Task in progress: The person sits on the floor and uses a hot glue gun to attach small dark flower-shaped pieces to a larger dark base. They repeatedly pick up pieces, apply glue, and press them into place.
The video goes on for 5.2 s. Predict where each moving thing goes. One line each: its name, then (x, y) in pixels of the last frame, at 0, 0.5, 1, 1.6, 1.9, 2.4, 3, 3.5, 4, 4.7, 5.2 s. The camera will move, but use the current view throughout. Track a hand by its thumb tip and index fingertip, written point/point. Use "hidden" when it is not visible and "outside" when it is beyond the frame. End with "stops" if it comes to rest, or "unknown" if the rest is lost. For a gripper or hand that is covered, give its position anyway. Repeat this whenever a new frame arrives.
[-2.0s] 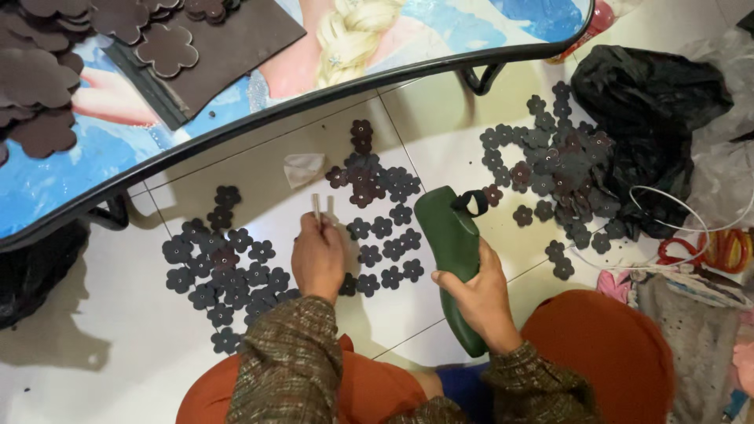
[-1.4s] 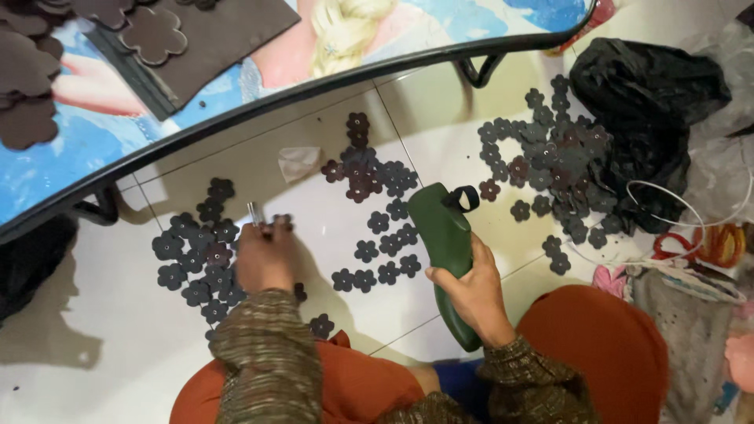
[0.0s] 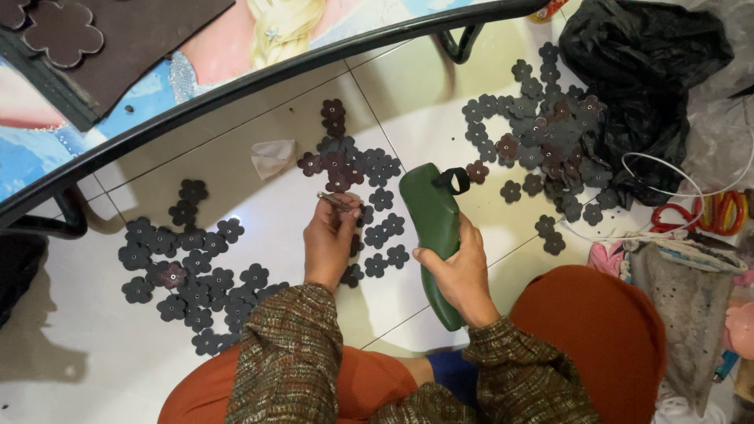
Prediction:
green case with black strap: (435, 232) (446, 248) (427, 268) (451, 243) (446, 242) (456, 237) (448, 253) (448, 258) (444, 260) (438, 258) (407, 316)
thin metal punch: (335, 201) (372, 219) (362, 226) (307, 210) (319, 213) (309, 237) (311, 228) (313, 244) (310, 245) (340, 251) (339, 254)
small dark flower piece: (365, 214) (365, 214) (365, 214) (365, 214) (351, 231) (251, 269) stops
left hand: (358, 207)/(356, 197) (373, 224)/(372, 210) (358, 234)/(362, 215) (341, 224)/(319, 227) (348, 230)/(325, 236) (328, 243)/(328, 241) (329, 238)/(325, 233) (334, 242)/(329, 234) (330, 243)/(323, 236) (344, 255)/(339, 242) (337, 263)/(336, 249)
right hand: (420, 253)/(455, 209) (434, 295)/(475, 233) (414, 318)/(461, 248) (435, 259)/(457, 224) (427, 262)/(466, 222) (437, 254)/(483, 214) (429, 269)/(476, 230) (430, 274)/(476, 235) (426, 278)/(470, 239) (420, 275)/(466, 236) (387, 368)/(422, 285)

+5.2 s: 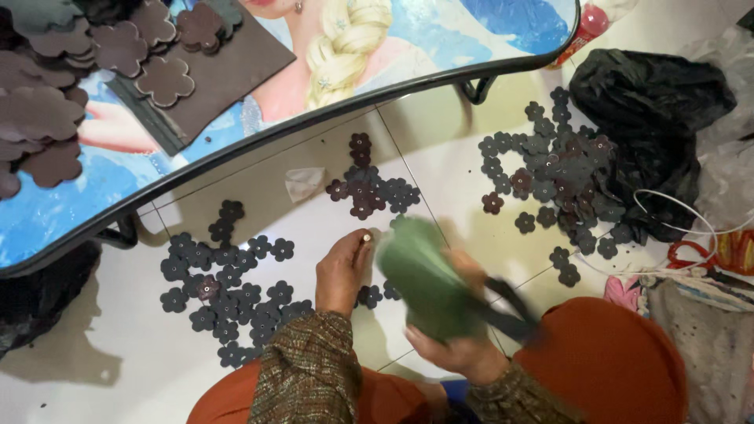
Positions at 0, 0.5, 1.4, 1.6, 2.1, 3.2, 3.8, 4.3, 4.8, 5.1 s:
green case with black strap: (429, 283) (392, 268) (455, 255) (456, 256) (460, 255) (460, 252) (460, 250) (458, 252) (402, 268) (425, 276)
thin metal punch: (366, 239) (324, 240) (251, 242) (359, 217) (323, 240) (332, 234) (339, 232) (364, 241) stops
small dark flower piece: (414, 216) (414, 216) (414, 216) (414, 216) (367, 244) (361, 242) stops
left hand: (365, 247)/(364, 235) (361, 248)/(362, 232) (281, 249)/(273, 254) (382, 233)/(368, 234) (352, 231)/(338, 238) (349, 235)/(340, 223) (355, 236)/(347, 222) (366, 245)/(362, 234) stops
right hand: (410, 327)/(443, 256) (393, 312)/(420, 250) (436, 270)/(479, 240) (439, 271)/(478, 238) (442, 270)/(482, 235) (443, 268)/(480, 236) (444, 266)/(481, 234) (440, 266)/(480, 232) (405, 322)/(424, 256) (409, 332)/(447, 269)

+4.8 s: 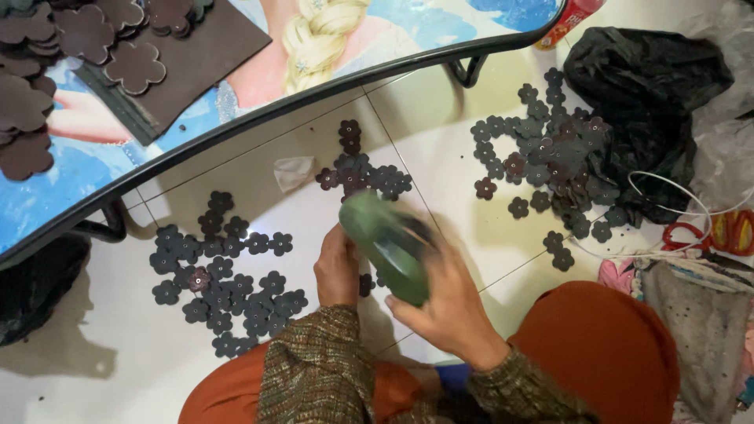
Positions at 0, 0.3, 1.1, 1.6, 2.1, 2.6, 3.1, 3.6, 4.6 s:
green case with black strap: (389, 252) (409, 260) (463, 250) (458, 245) (458, 240) (459, 235) (461, 234) (449, 239) (455, 242)
thin metal punch: (354, 226) (354, 225) (365, 229) (362, 220) (352, 217) (353, 212) (362, 211) (385, 224) (355, 216)
small dark flower piece: hidden hidden (388, 248) (383, 230) (296, 227) stops
left hand: (352, 237)/(349, 216) (352, 235)/(349, 214) (380, 242)/(378, 230) (378, 229)/(372, 218) (368, 226)/(364, 215) (372, 219)/(364, 209) (378, 220)/(371, 212) (383, 229)/(380, 214) (368, 223)/(367, 216)
right hand: (393, 306)/(410, 240) (394, 316)/(431, 253) (444, 264)/(486, 224) (441, 259)/(483, 220) (442, 255)/(483, 217) (442, 250)/(482, 212) (444, 250)/(483, 212) (439, 266)/(472, 213) (443, 265)/(484, 221)

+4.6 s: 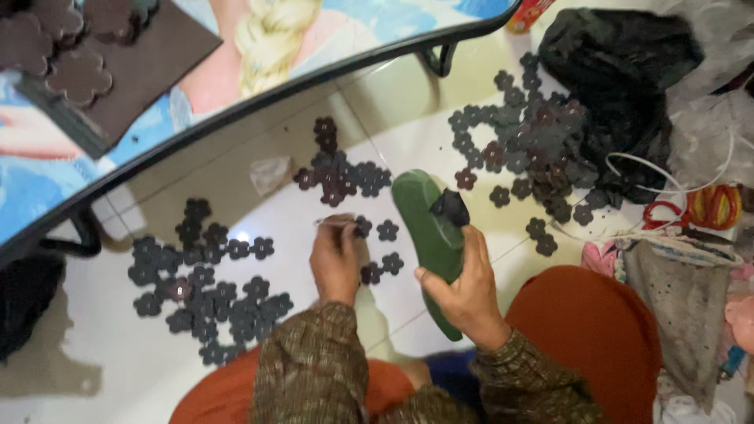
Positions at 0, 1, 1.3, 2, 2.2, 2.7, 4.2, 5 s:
green case with black strap: (432, 244) (438, 232) (438, 230) (437, 229) (435, 229) (435, 229) (427, 223) (434, 223)
thin metal punch: (333, 223) (337, 215) (338, 213) (296, 218) (294, 217) (300, 215) (265, 235) (379, 237)
small dark flower piece: (386, 230) (386, 230) (352, 225) (264, 233) stops
left hand: (347, 228)/(346, 221) (370, 226)/(346, 220) (366, 224)/(342, 229) (315, 217)/(307, 211) (312, 217)/(304, 207) (318, 220)/(310, 209) (291, 225)/(282, 227) (393, 269)/(371, 240)
right hand: (422, 268)/(461, 221) (421, 246)/(460, 207) (421, 245)/(460, 206) (421, 245)/(459, 208) (421, 244)/(458, 208) (421, 245)/(458, 208) (411, 238)/(446, 196) (419, 235)/(457, 202)

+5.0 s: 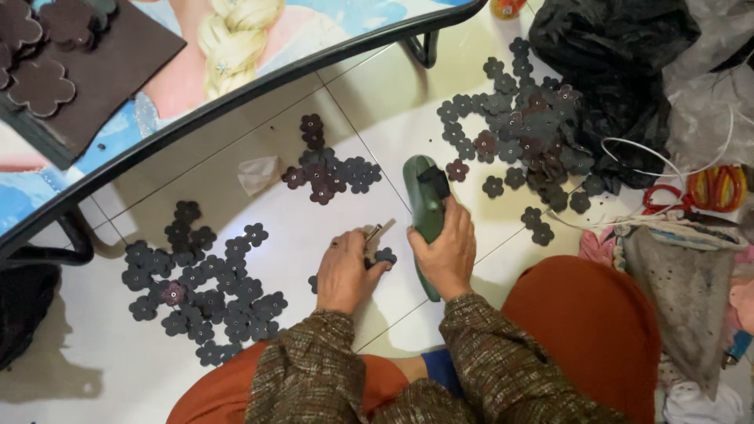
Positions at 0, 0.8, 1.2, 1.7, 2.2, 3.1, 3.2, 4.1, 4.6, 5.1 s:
green case with black strap: (426, 217) (425, 215) (425, 215) (427, 215) (411, 225) (378, 247) (400, 230) (424, 218) stops
thin metal punch: (371, 233) (294, 217) (297, 216) (303, 215) (326, 221) (315, 220) (283, 220) (328, 262) (307, 217) (279, 225)
small dark flower piece: (385, 258) (258, 235) stops
small dark flower piece: (342, 278) (342, 278) (342, 278) (342, 278) (342, 278) (342, 278) (342, 278) (341, 280) (336, 232) (334, 232)
left hand: (387, 265)/(364, 236) (313, 215)/(306, 204) (315, 215)/(308, 204) (321, 215)/(316, 205) (332, 223)/(328, 212) (320, 224)/(323, 216) (302, 224)/(304, 222) (352, 289)/(326, 275) (328, 234)/(313, 242) (297, 225)/(296, 217)
right hand: (412, 229)/(450, 195) (411, 229)/(448, 195) (412, 228)/(448, 194) (412, 228)/(449, 195) (401, 246)/(432, 201) (369, 272)/(400, 215) (389, 247)/(428, 196) (413, 232)/(444, 192) stops

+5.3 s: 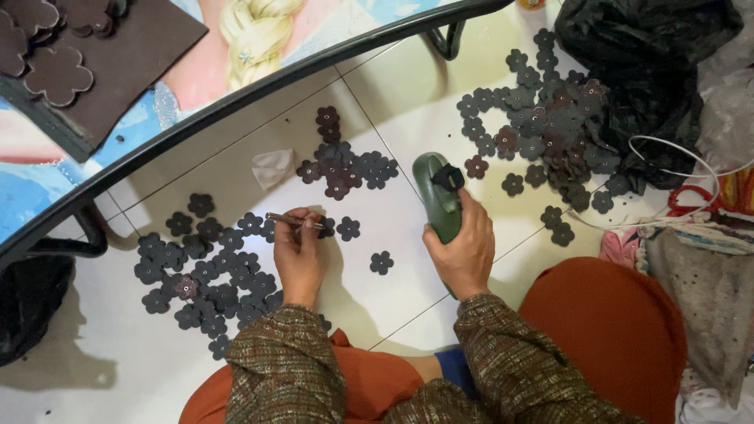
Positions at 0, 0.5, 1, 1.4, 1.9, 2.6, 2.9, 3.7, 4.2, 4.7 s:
green case with black strap: (441, 213) (441, 212) (441, 213) (383, 237) (363, 252) (430, 226) (428, 223) (427, 223) (425, 222) (372, 259)
thin metal punch: (291, 220) (295, 220) (314, 224) (317, 224) (319, 222) (324, 223) (322, 222) (324, 221) (344, 225) hidden
left hand: (309, 219)/(308, 211) (313, 220)/(311, 212) (323, 227)/(324, 222) (324, 230)/(322, 218) (324, 232)/(323, 219) (341, 227)/(342, 222) (339, 224)/(340, 219) (342, 223)/(342, 218) (352, 228)/(352, 219) (347, 237)/(351, 221)
right hand: (429, 228)/(462, 188) (429, 228)/(463, 188) (428, 228)/(461, 187) (383, 287)/(410, 219) (359, 300)/(390, 220) (416, 238)/(450, 201) (414, 236)/(448, 198) (414, 235)/(447, 198) (411, 236)/(447, 195) (372, 298)/(394, 225)

